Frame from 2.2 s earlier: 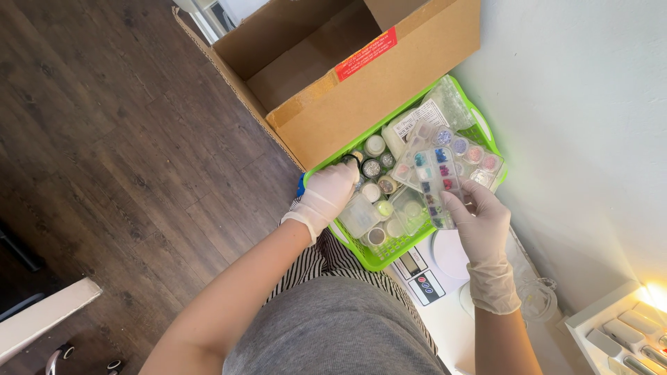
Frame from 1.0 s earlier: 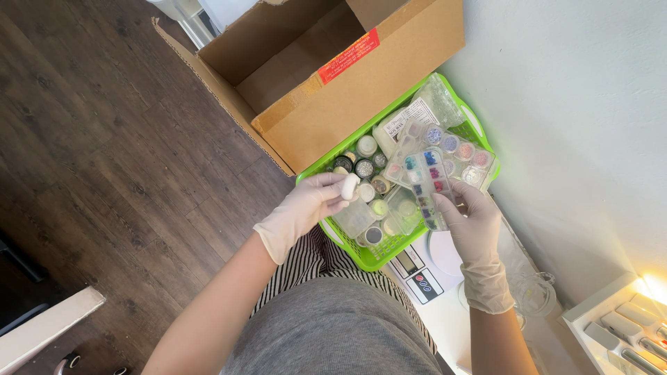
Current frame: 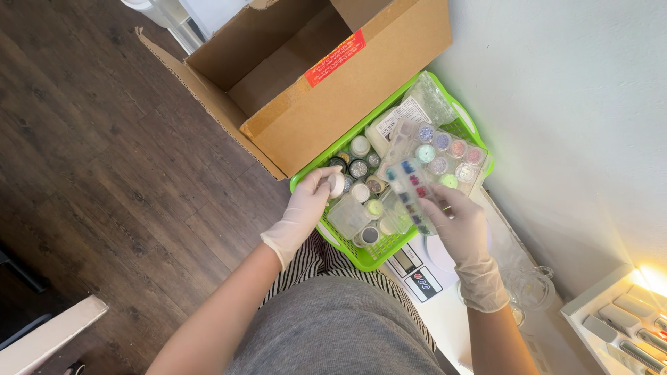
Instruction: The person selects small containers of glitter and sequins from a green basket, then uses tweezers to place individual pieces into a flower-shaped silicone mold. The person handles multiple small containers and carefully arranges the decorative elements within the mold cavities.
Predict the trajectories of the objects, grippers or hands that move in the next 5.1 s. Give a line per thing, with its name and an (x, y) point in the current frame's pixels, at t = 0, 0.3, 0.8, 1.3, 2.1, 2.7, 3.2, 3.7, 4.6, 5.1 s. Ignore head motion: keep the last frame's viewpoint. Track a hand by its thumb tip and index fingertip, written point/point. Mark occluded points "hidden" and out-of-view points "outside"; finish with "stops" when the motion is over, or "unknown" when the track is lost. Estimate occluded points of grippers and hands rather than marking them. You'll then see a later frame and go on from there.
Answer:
narrow clear case of colored decorations: (414, 195) (385, 209) (389, 185) stops
small white-lidded jar of pink glitter: (336, 184) (342, 181) (388, 206) (388, 219) hidden hidden hidden (358, 171) (358, 171) hidden
clear case of pastel glitter pots: (445, 157) (445, 157) (445, 157) (445, 157) (437, 163) (440, 163) (430, 162) (400, 103) (376, 88) (376, 112)
clear multi-compartment organizer: (397, 151) (397, 151) (397, 151) (397, 151) (397, 151) (397, 151) (397, 151) (431, 165) (421, 194) (388, 204)
left hand: (332, 186)/(340, 171) (339, 185)/(339, 169) (369, 229)/(390, 213) (393, 238)/(405, 208) (339, 194)/(346, 170) (380, 174)/(384, 152) (385, 168)/(392, 160) (353, 115)/(363, 112) (334, 109)/(343, 103) (329, 127)/(342, 127)
right hand: (420, 206)/(429, 188) (394, 217)/(397, 196) (405, 203)/(387, 189) (394, 222)/(388, 206) (462, 193)/(471, 178) (456, 194)/(465, 175) (451, 199)/(465, 173) (497, 185)/(489, 192) (456, 232)/(446, 226) (442, 234)/(429, 234)

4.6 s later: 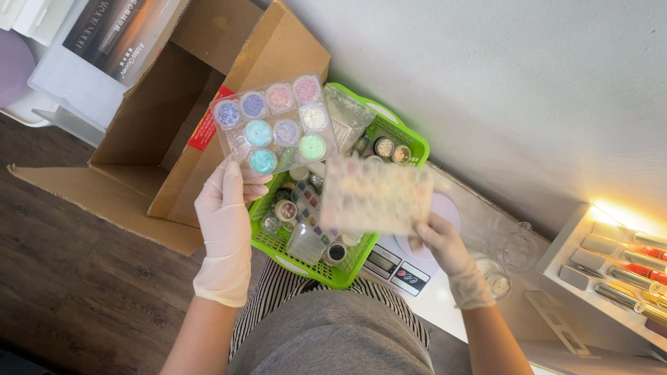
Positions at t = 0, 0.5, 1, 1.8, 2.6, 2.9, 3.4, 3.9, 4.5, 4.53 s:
clear case of pastel glitter pots: (274, 126) (285, 147) (305, 241) (294, 244) (303, 248) (302, 238) (329, 178) (331, 152) stops
clear multi-compartment organizer: (376, 196) (344, 219) (336, 212) (332, 207) (337, 212) (339, 209) (364, 156) (375, 156) (374, 162) (374, 162)
labeled plastic bag of white material: (347, 117) (347, 117) (347, 117) (357, 120) (352, 91) (350, 100) (345, 98) stops
left hand: (234, 165)/(247, 152) (239, 181)/(256, 173) (258, 240)/(273, 238) (249, 244)/(263, 229) (259, 245)/(269, 232) (255, 239)/(268, 228) (279, 181)/(292, 173) (291, 164)/(292, 159) (292, 162)/(296, 150) (292, 162)/(296, 150)
right hand: (417, 224)/(409, 219) (399, 234)/(392, 235) (370, 240)/(364, 237) (373, 110)/(373, 119) (374, 89)/(373, 89) (381, 102)/(379, 97) (433, 142)/(426, 136) (412, 177)/(411, 158) (390, 184)/(400, 161) (390, 184)/(400, 162)

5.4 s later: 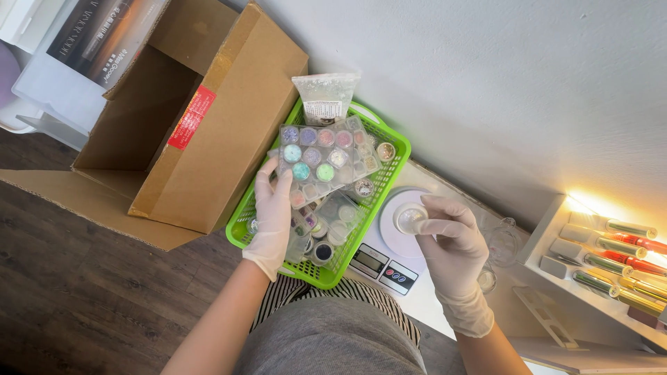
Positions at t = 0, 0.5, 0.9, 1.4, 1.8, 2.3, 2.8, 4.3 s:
clear case of pastel glitter pots: (317, 155) (316, 155) (315, 149) (286, 202) (288, 199) (298, 157) (298, 157) hidden
clear multi-compartment organizer: (354, 159) (348, 168) (340, 175) (289, 237) (283, 235) (292, 207) (206, 319) hidden
small jar of white glitter: (411, 218) (397, 193) (381, 173) (374, 171) (367, 169) (358, 167) (358, 167) hidden
clear jar of silver sequins: (346, 182) (346, 182) (346, 182) (346, 182) (346, 182) (369, 205) outside outside
left hand: (288, 172)/(283, 158) (295, 183)/(286, 169) (300, 193)/(285, 170) (256, 249)/(245, 224) (257, 246)/(248, 224) (261, 237)/(249, 223) (206, 347)/(218, 313) outside
right hand: (411, 229)/(420, 228) (390, 203)/(400, 193) (376, 182)/(386, 170) (364, 198)/(373, 173) (365, 199)/(372, 175) (365, 219)/(369, 188) outside/(242, 350) outside

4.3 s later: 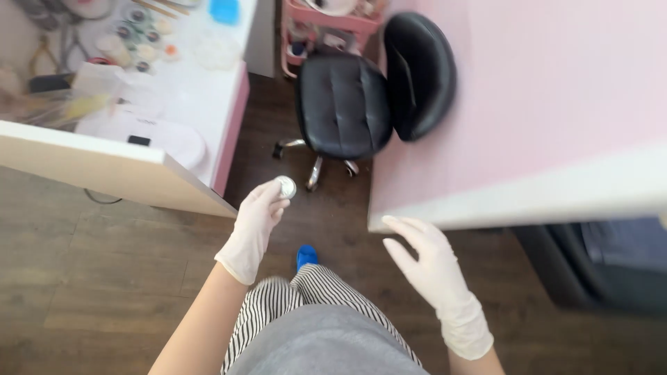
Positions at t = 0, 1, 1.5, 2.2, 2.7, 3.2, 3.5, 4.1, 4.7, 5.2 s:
clear jar of silver sequins: (283, 187) (192, 3) (186, 11) outside outside outside outside outside (229, 51) (231, 16)
black padded swivel chair: (360, 101) (378, 58) (341, 67) (309, 74) stops
left hand: (277, 182)/(285, 182) outside (174, 3)/(182, 11) outside outside outside outside outside (219, 54)/(216, 50) (221, 21)/(216, 17)
right hand: (387, 242)/(386, 218) (382, 49)/(383, 38) unknown

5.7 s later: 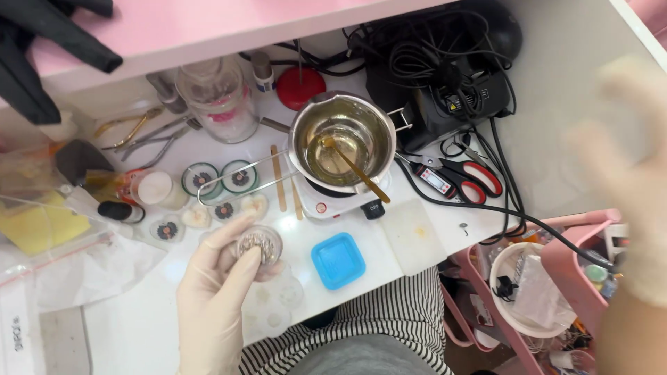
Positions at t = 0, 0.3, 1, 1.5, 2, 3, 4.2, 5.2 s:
clear jar of silver sequins: (257, 248) (265, 249) (259, 239) (235, 238) (267, 253) (264, 293) (275, 288) (194, 309)
clear round jar lid: hidden hidden hidden hidden hidden (264, 291) (262, 290) (273, 253)
long gold stirring spoon: (357, 171) (347, 159) (360, 164) (379, 164) (370, 165) (362, 166) stops
left hand: (253, 254)/(248, 223) (285, 268)/(257, 218) (281, 261)/(258, 212) (261, 259)/(237, 209) (288, 275)/(263, 228) (240, 269)/(292, 255) (248, 264)/(301, 248) (156, 291)/(213, 294)

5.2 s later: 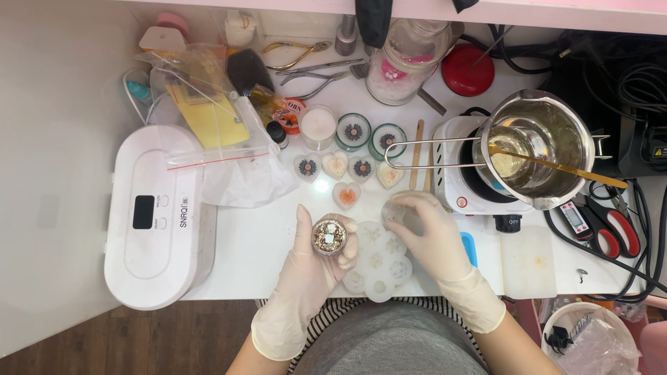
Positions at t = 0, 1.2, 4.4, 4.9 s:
clear jar of silver sequins: (329, 235) (299, 229) hidden hidden
thin translucent tool: hidden hidden outside (494, 285)
left hand: (299, 206)/(350, 230) (242, 232)/(269, 216) unknown
right hand: (389, 226)/(396, 205) (306, 249)/(300, 208) outside (555, 307)/(548, 317)

